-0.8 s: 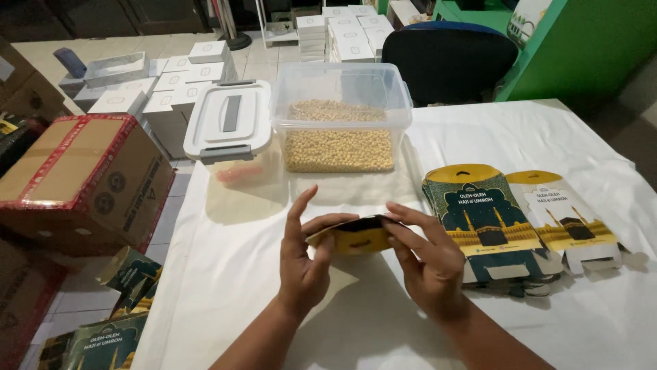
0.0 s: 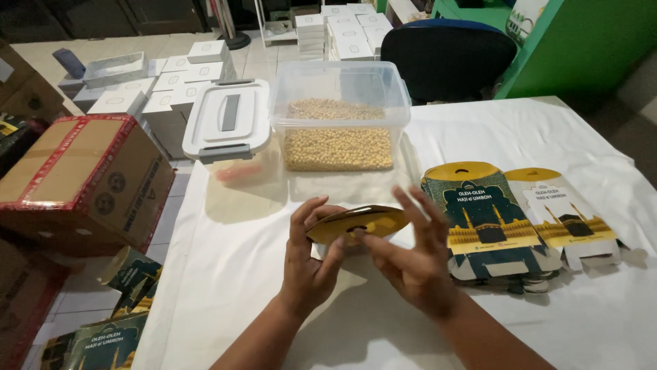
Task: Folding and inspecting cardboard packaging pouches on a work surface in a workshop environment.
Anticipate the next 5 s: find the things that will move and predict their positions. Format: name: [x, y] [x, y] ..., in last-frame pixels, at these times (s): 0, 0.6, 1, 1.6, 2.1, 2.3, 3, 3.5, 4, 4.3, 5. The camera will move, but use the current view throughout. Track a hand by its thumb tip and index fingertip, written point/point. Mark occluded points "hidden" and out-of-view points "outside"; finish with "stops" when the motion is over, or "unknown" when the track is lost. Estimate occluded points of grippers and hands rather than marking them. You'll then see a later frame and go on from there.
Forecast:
green and gold cardboard pouch: [356, 228] [356, 229] [358, 234] [359, 232] [351, 211] [347, 204] [178, 255] outside outside hidden hidden
left hand: [340, 237]/[325, 200] [341, 232]/[327, 221] [341, 236]/[326, 246] [344, 233]/[327, 244] [323, 223]/[302, 176] [336, 229]/[309, 173] [184, 287]/[138, 251] outside outside/[58, 347] [214, 268]/[206, 227] [346, 246]/[347, 222]
right hand: [368, 244]/[359, 233] [383, 240]/[399, 208] [360, 251]/[367, 211] [393, 245]/[384, 216] [370, 239]/[394, 185] [359, 243]/[385, 201] [357, 276]/[350, 236] [360, 279]/[351, 239] [357, 276]/[350, 235] [352, 277]/[351, 239] [441, 206]/[472, 185]

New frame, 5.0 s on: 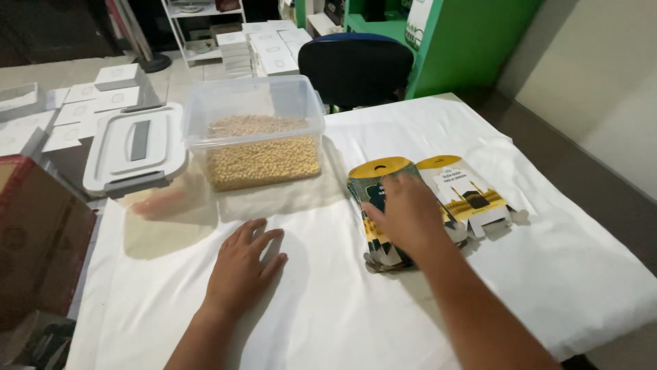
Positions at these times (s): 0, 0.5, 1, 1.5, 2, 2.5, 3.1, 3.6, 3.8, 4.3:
green and gold cardboard pouch: [395, 206] [398, 208] [302, 213] [255, 203] [252, 211] [267, 224] [293, 234] [278, 235] [274, 239] [263, 247]
left hand: [282, 258]/[280, 234] [282, 258]/[280, 234] [223, 226]/[272, 230] [238, 228]/[237, 220] [254, 240]/[225, 205] [263, 241]/[240, 222] [306, 289]/[269, 210] [303, 270]/[253, 211] [309, 274]/[238, 211] [262, 250]/[249, 230]
right hand: [363, 204]/[387, 181] [374, 212]/[398, 212] [339, 212]/[325, 203] [312, 225]/[309, 195] [306, 231]/[306, 196] [305, 236]/[305, 223] [310, 254]/[314, 222] [305, 248]/[332, 193] [310, 248]/[301, 225] [331, 244]/[327, 219]

